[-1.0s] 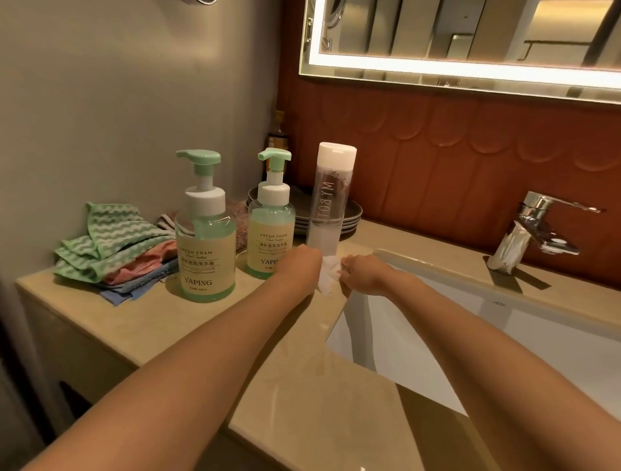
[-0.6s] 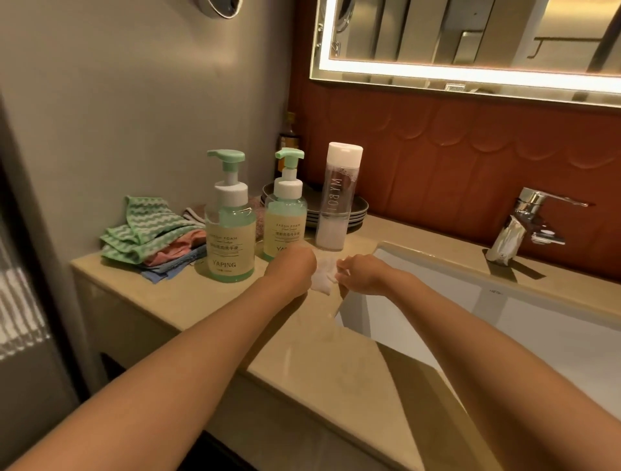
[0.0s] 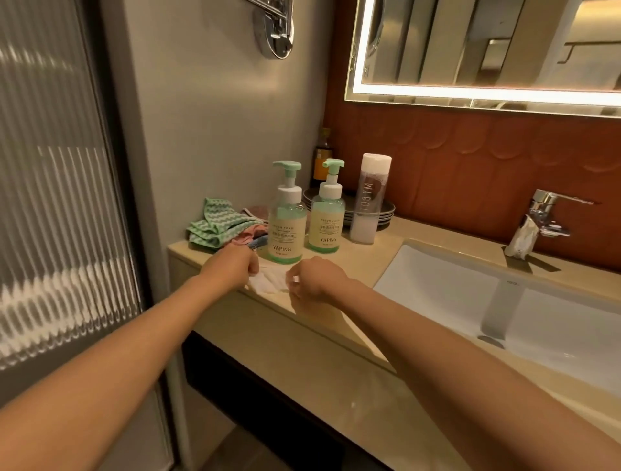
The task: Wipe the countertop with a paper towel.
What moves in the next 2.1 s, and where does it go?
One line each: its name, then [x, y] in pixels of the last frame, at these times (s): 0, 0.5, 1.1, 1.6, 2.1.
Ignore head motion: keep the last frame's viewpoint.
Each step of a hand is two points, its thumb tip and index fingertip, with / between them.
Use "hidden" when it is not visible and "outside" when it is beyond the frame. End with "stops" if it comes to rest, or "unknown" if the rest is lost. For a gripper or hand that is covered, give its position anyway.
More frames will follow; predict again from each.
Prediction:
small white paper towel: [271, 279] [360, 303] outside outside hidden
left hand: [243, 271]/[257, 272] [351, 296]/[350, 290] outside outside unknown
right hand: [292, 281]/[291, 282] [369, 308]/[375, 304] outside outside unknown

